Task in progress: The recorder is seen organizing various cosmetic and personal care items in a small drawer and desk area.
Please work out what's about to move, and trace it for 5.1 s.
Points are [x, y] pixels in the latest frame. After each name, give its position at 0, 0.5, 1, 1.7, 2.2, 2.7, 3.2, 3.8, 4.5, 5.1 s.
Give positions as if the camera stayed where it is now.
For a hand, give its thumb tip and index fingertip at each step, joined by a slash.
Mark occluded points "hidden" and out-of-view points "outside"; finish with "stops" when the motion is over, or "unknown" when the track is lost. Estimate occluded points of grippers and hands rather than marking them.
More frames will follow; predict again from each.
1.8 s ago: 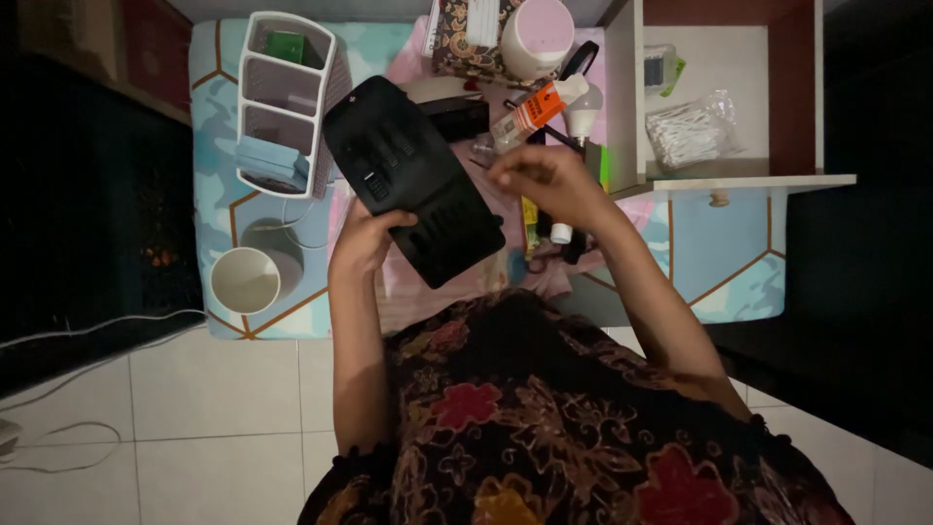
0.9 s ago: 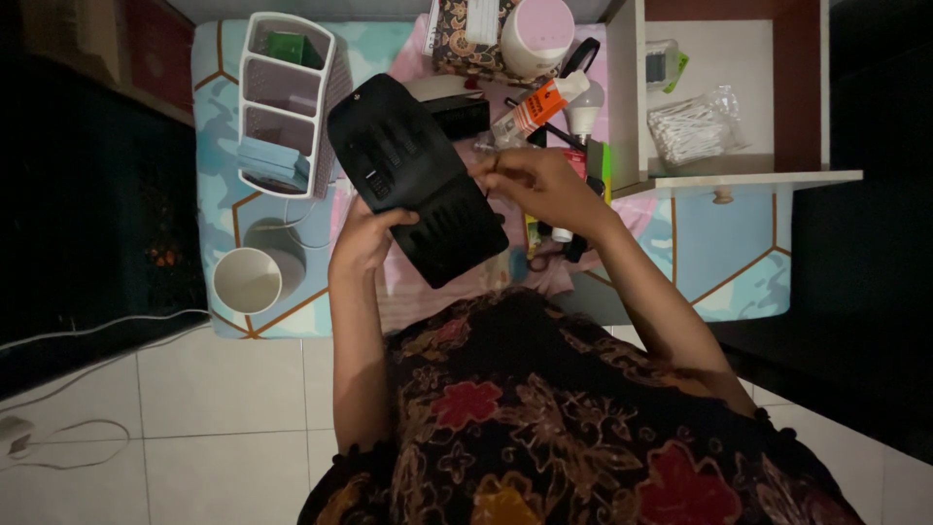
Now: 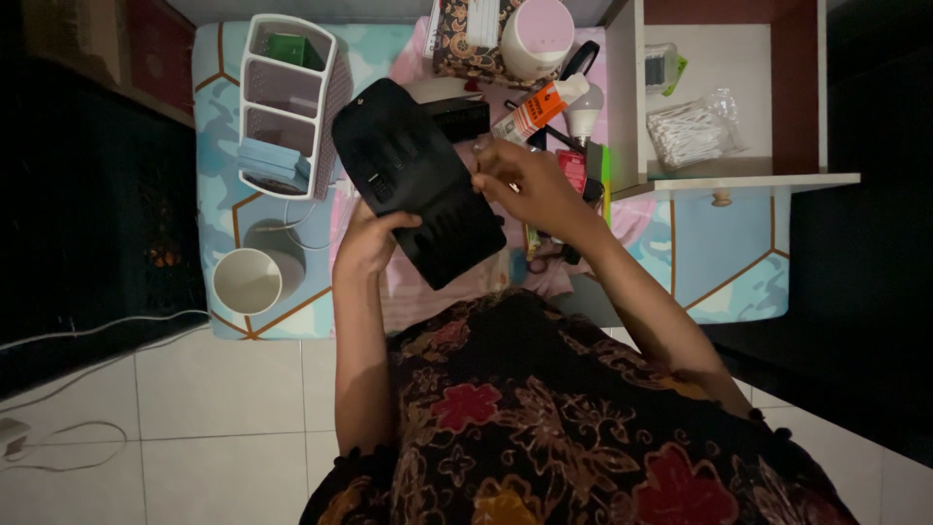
black folding manicure case: [418, 184] [426, 188] [424, 188] [416, 180] [420, 168] [426, 152] [450, 150] [461, 164] [509, 221] [502, 238]
left hand: [416, 224]/[408, 180] [418, 225]/[411, 179] [416, 223]/[411, 178] [418, 222]/[411, 181] [424, 204]/[408, 171] [455, 209]/[449, 188] [471, 201]/[475, 197] [448, 205]/[467, 198] [496, 230]/[497, 231] [487, 214]/[496, 221]
right hand: [477, 182]/[478, 167] [472, 187]/[471, 174] [474, 197]/[475, 188] [480, 191]/[477, 163] [530, 203]/[499, 203] [553, 181]/[508, 175] [524, 171]/[533, 152] [491, 199]/[525, 159] [527, 150]/[522, 126] [520, 196]/[521, 183]

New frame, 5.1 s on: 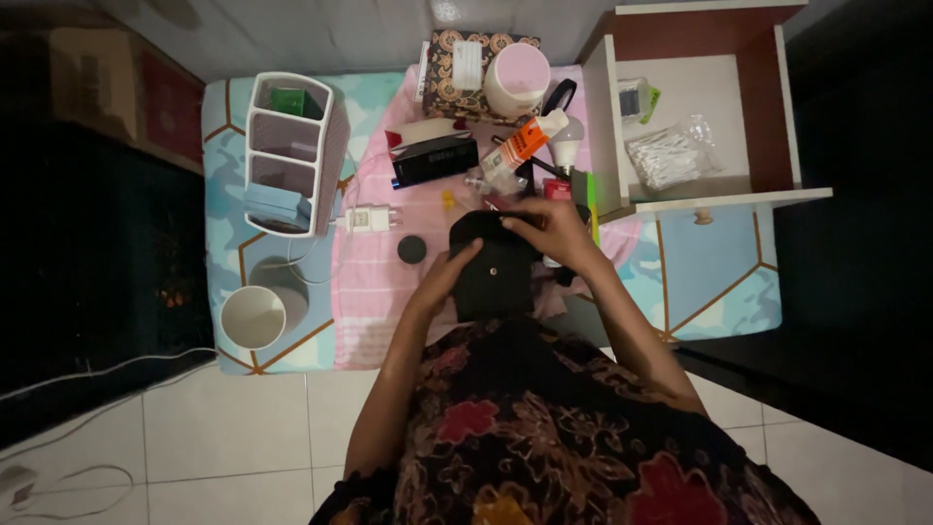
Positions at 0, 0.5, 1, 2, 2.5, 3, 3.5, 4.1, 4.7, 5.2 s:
black folding manicure case: [493, 265] [492, 257] [491, 252] [480, 237] [478, 243] [484, 248] [714, 137] [658, 138] [650, 122] [652, 125]
left hand: [478, 243]/[487, 250] [479, 249]/[480, 244] [480, 248]/[482, 237] [477, 248]/[463, 223] [473, 249]/[461, 228] [453, 242]/[452, 224] [490, 239]/[490, 220] [492, 242]/[495, 225] stops
right hand: [507, 225]/[507, 213] [504, 247]/[498, 233] [506, 248]/[496, 233] [486, 244]/[500, 206] [480, 249]/[493, 216] [494, 243]/[500, 226] [711, 138]/[742, 129] [645, 143]/[670, 131] [637, 136]/[662, 128] [644, 153]/[663, 116]

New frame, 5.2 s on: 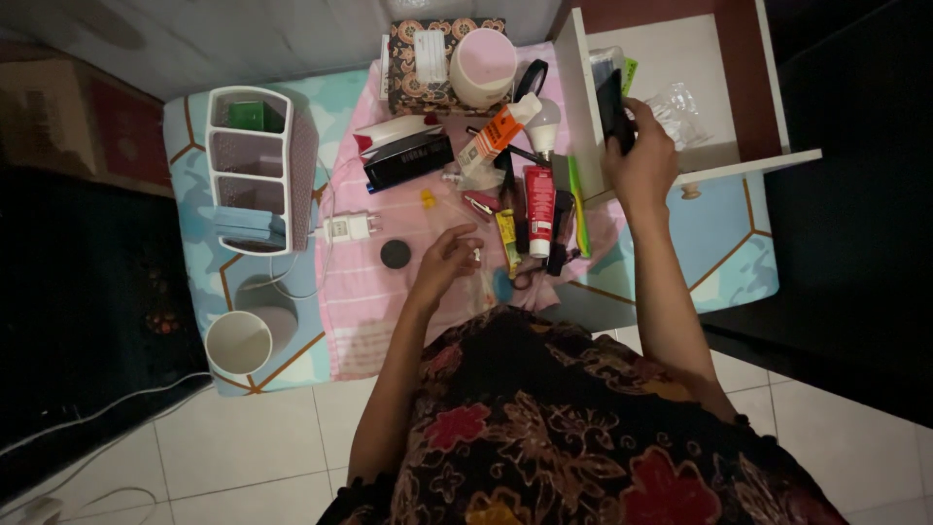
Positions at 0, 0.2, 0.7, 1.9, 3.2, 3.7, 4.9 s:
black folding manicure case: [614, 111] [614, 111] [612, 112] [596, 121] stops
black and red flap box: [404, 152] [404, 152] [404, 152] [404, 152] [401, 155] [403, 171] [443, 241]
left hand: [470, 243]/[474, 228] [472, 244]/[476, 229] [456, 232]/[460, 215] [453, 229]/[450, 208] [381, 150]/[400, 163] [390, 181]/[394, 184] [430, 247]/[395, 228]
right hand: [613, 138]/[628, 99] [622, 137]/[627, 107] [627, 129]/[633, 111] [575, 168]/[579, 147] [498, 215]/[499, 187] [489, 227]/[486, 205] [485, 228]/[492, 188]

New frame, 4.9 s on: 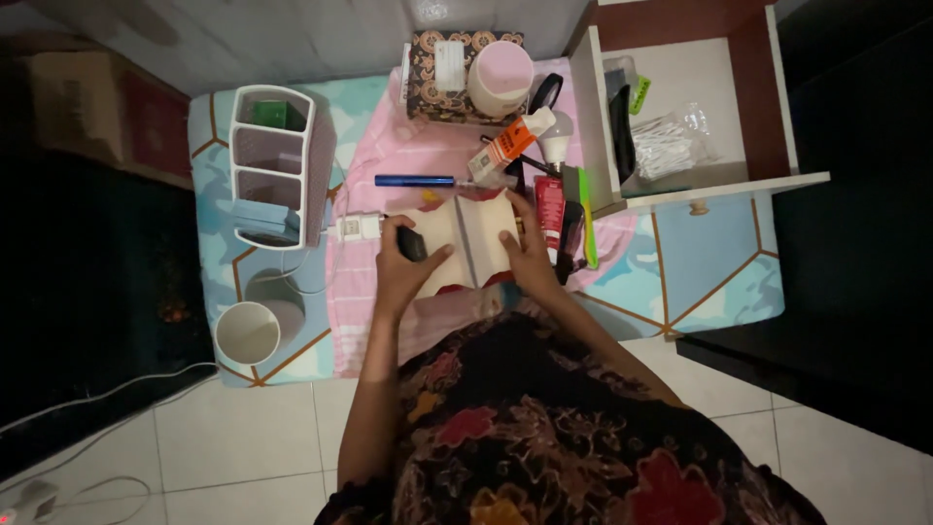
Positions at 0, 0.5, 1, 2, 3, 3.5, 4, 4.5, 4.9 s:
black and red flap box: [459, 244] [462, 228] [458, 227] [442, 248] [443, 254] [443, 247] [441, 252] [445, 254] [448, 254]
slim black hair trimmer: [516, 175] [516, 175] [516, 175] [516, 175] [516, 186] [518, 219] [457, 250] [464, 254] [459, 241]
left hand: [446, 248]/[412, 228] [437, 238]/[418, 219] [459, 229]/[423, 212] [442, 250]/[420, 232] [442, 250]/[419, 225] [440, 244]/[420, 226] [444, 247]/[425, 232] [437, 252]/[434, 236] [435, 251]/[432, 233]
right hand: [501, 232]/[510, 194] [478, 236]/[501, 183] [477, 242]/[496, 189] [456, 266]/[464, 215] [518, 191]/[522, 180] [538, 227]/[526, 213] [472, 269]/[474, 252] [476, 276]/[476, 260] [466, 260]/[469, 244]

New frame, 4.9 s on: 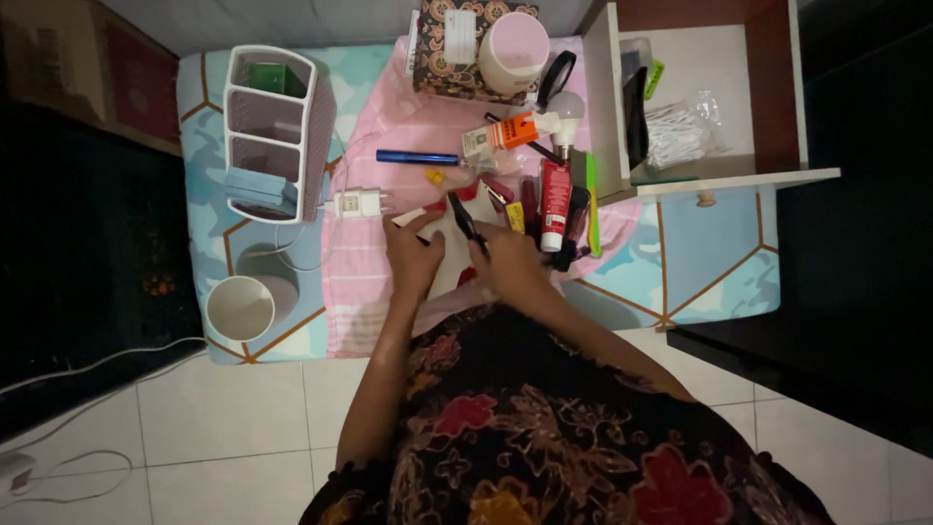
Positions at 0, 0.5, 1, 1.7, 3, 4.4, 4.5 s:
black and red flap box: [452, 236] [454, 235] [462, 234] [460, 236] [461, 225] stops
slim black hair trimmer: [468, 223] [473, 225] [483, 224] [477, 225] [476, 200] hidden hidden
left hand: [439, 233]/[436, 213] [449, 227]/[431, 201] [462, 233]/[443, 228] [465, 249]/[451, 216] [469, 244]/[445, 214] [461, 229]/[439, 208] [460, 230]/[431, 196]
right hand: [471, 243]/[474, 227] [482, 250]/[488, 237] [490, 242]/[496, 229] [485, 244]/[487, 216] [498, 223]/[485, 178] [471, 248]/[476, 219] [467, 247]/[479, 223]

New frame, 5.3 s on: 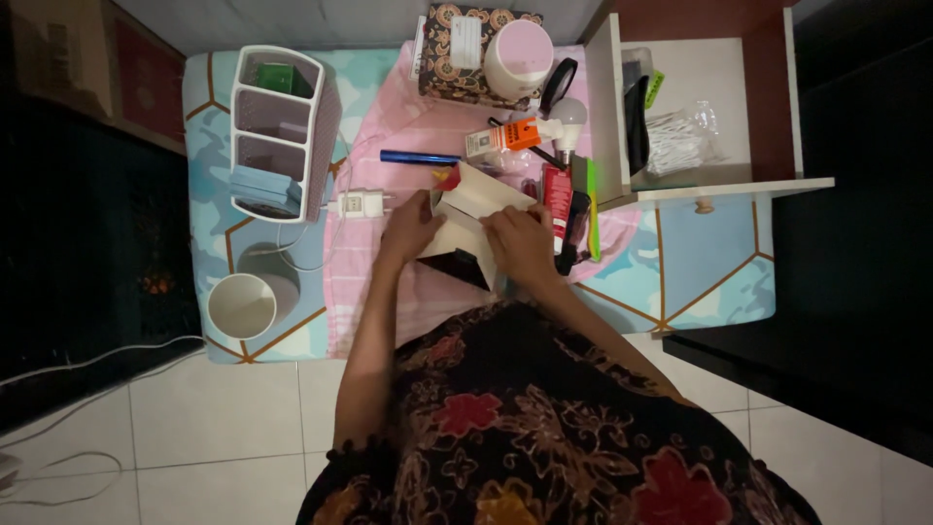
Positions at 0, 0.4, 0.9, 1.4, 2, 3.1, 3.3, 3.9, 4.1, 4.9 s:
black and red flap box: [474, 226] [478, 226] [479, 221] [493, 223] [503, 218] [523, 234] [527, 230] [512, 237] [517, 240] [514, 232]
slim black hair trimmer: hidden [469, 214] [478, 213] [493, 212] [501, 206] hidden hidden hidden hidden hidden
left hand: [444, 218]/[434, 202] [446, 220]/[437, 215] [440, 218]/[443, 208] [456, 222]/[447, 206] [463, 224]/[444, 176] [475, 275]/[455, 188] [475, 296]/[462, 192] [467, 267]/[461, 220] [472, 273]/[466, 220] [454, 254]/[453, 260]
right hand: [486, 232]/[484, 221] [485, 240]/[484, 210] [503, 240]/[528, 184] [533, 225]/[568, 169] [544, 231]/[572, 176] [570, 231]/[562, 210] [576, 240]/[564, 212] [582, 249]/[575, 218] [582, 248]/[579, 227] [580, 231]/[582, 216]

